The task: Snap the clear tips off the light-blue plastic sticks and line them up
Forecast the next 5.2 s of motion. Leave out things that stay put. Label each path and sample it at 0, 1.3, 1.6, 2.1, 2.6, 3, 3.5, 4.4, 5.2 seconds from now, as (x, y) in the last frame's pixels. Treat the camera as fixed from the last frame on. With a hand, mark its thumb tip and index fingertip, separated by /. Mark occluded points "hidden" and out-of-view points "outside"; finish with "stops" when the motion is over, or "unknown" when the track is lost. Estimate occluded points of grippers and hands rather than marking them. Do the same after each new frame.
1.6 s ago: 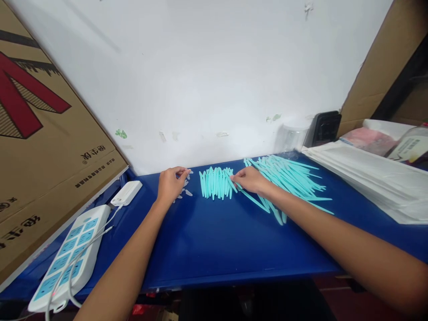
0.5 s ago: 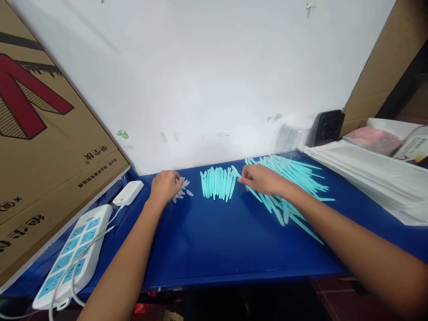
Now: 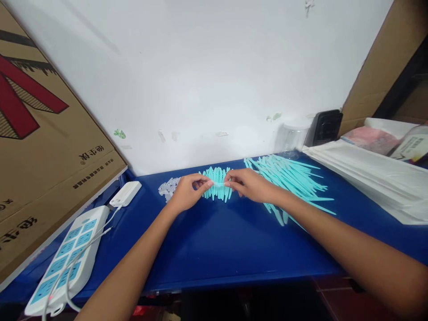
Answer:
light-blue plastic stick: (227, 185) (241, 181) (234, 187) (235, 189) (235, 189) (235, 189) (235, 189) hidden hidden
small bunch of light-blue sticks: hidden hidden hidden hidden hidden (264, 172) (258, 166) (225, 183) (222, 178)
left hand: (212, 181)/(211, 185) (191, 179)/(187, 183) (193, 184)/(189, 185) (193, 183)/(193, 178) (191, 183)/(192, 177) (193, 183)/(192, 178) (194, 181)/(194, 176) (208, 175)/(207, 177) (206, 175)/(207, 172)
right hand: (226, 184)/(228, 189) (241, 179)/(250, 187) (233, 178)/(242, 188) (251, 177)/(265, 178) (247, 169)/(253, 167) (252, 174)/(258, 170) (251, 163)/(255, 164) (225, 184)/(234, 186) (222, 174)/(229, 184)

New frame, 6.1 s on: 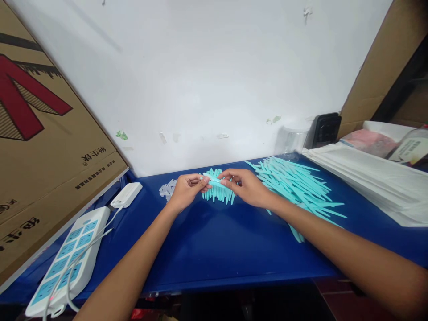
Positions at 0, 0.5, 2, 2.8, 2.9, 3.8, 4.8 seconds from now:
small bunch of light-blue sticks: (223, 182) (223, 188) (240, 174) (234, 190) (234, 191) hidden hidden
few clear plastic tips: (205, 180) (207, 181) (183, 172) (193, 191) (194, 192) hidden hidden
left hand: (211, 179)/(211, 182) (212, 181)/(212, 184) (186, 168)/(186, 173) (193, 187)/(190, 189) (194, 186)/(191, 188) (208, 195)/(208, 186) (193, 182)/(194, 183)
right hand: (221, 181)/(219, 181) (220, 185)/(224, 197) (237, 170)/(241, 180) (233, 183)/(234, 182) (234, 184)/(235, 181) (231, 184)/(231, 181) (248, 174)/(253, 177)

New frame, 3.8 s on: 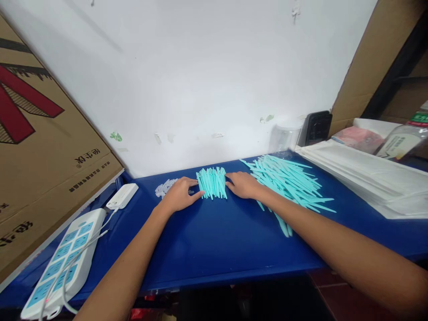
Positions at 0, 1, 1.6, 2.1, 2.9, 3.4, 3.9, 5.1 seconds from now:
small bunch of light-blue sticks: hidden hidden hidden (256, 191) (255, 186) (252, 172) (222, 188) (231, 196)
left hand: (204, 194)/(204, 185) (189, 182)/(190, 183) (184, 181)/(185, 179) (189, 181)/(189, 178) (191, 182)/(191, 178) (195, 180)/(195, 177) (211, 183)/(215, 187) (215, 184)/(211, 201)
right hand: (227, 183)/(227, 180) (243, 172)/(248, 176) (247, 189)/(259, 186) (246, 190)/(257, 189) (251, 186)/(256, 186) (244, 168)/(252, 175) (223, 194)/(226, 198) (221, 178)/(233, 190)

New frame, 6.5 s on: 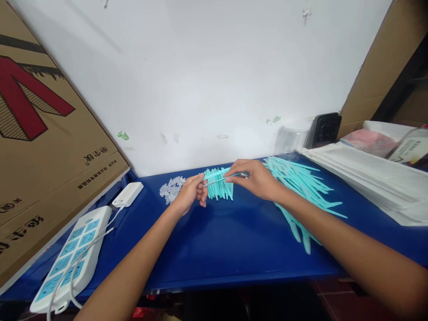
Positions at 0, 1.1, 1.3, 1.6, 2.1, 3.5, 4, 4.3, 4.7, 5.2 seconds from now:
small bunch of light-blue sticks: (219, 177) (230, 195) (229, 195) (230, 199) (239, 182) hidden hidden hidden hidden hidden
left hand: (207, 173)/(206, 185) (216, 183)/(209, 194) (213, 180)/(204, 193) (215, 179)/(202, 193) (189, 170)/(179, 183) (184, 180)/(176, 188) (187, 175)/(180, 179) (188, 176)/(181, 178) (189, 176)/(182, 180) (193, 175)/(188, 180)
right hand: (226, 179)/(224, 179) (226, 202)/(243, 203) (225, 201)/(242, 204) (225, 206)/(243, 208) (230, 180)/(251, 191) (241, 165)/(239, 168) (253, 181)/(261, 179) (254, 184)/(261, 179) (256, 186)/(262, 182) (251, 179)/(256, 182)

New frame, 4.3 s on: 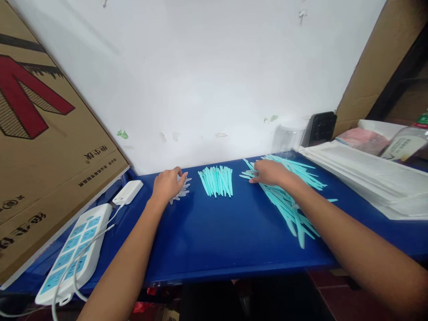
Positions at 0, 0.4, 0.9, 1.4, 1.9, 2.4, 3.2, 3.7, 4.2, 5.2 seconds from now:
small bunch of light-blue sticks: hidden (259, 179) (254, 176) (235, 195) (228, 187) (228, 186) (232, 200) (231, 196) (233, 201) (240, 182)
left hand: (187, 174)/(180, 177) (188, 174)/(181, 178) (192, 173)/(186, 178) (222, 185)/(217, 199) (214, 178)/(211, 193) (213, 177)/(210, 192) (215, 179)/(207, 193) (204, 173)/(193, 185) (216, 186)/(201, 198) (189, 173)/(183, 183)
right hand: (252, 181)/(258, 177) (253, 183)/(259, 180) (248, 177)/(253, 180) (227, 195)/(240, 196) (222, 182)/(233, 192) (221, 177)/(235, 191) (219, 200)/(236, 203) (221, 197)/(232, 204) (222, 203)/(238, 206) (230, 178)/(239, 186)

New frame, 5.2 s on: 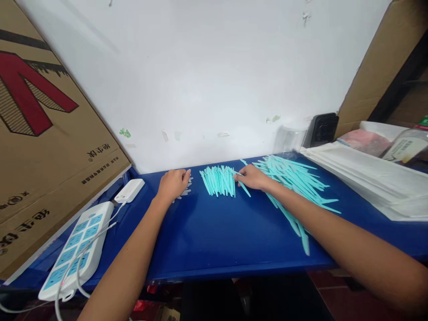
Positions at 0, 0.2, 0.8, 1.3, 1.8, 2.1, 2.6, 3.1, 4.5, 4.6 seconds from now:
small bunch of light-blue sticks: (241, 182) (242, 181) (244, 174) (241, 176) (231, 181) (229, 185) (245, 179) (237, 188) stops
clear plastic tip: hidden hidden hidden (182, 179) (205, 174) (218, 185) hidden hidden hidden hidden
left hand: (191, 172)/(185, 182) (191, 172)/(185, 183) (189, 173)/(183, 184) (186, 177)/(178, 185) (206, 174)/(203, 179) (218, 184)/(215, 190) (196, 174)/(192, 179) (189, 176)/(185, 180) (186, 175)/(181, 178) (186, 175)/(181, 178)
right hand: (232, 177)/(240, 185) (235, 178)/(238, 177) (235, 177)/(237, 173) (235, 174)/(236, 177) (226, 181)/(226, 184) (223, 187)/(224, 189) (235, 169)/(239, 178) (240, 169)/(243, 174) (259, 166)/(265, 171) (260, 166)/(266, 170)

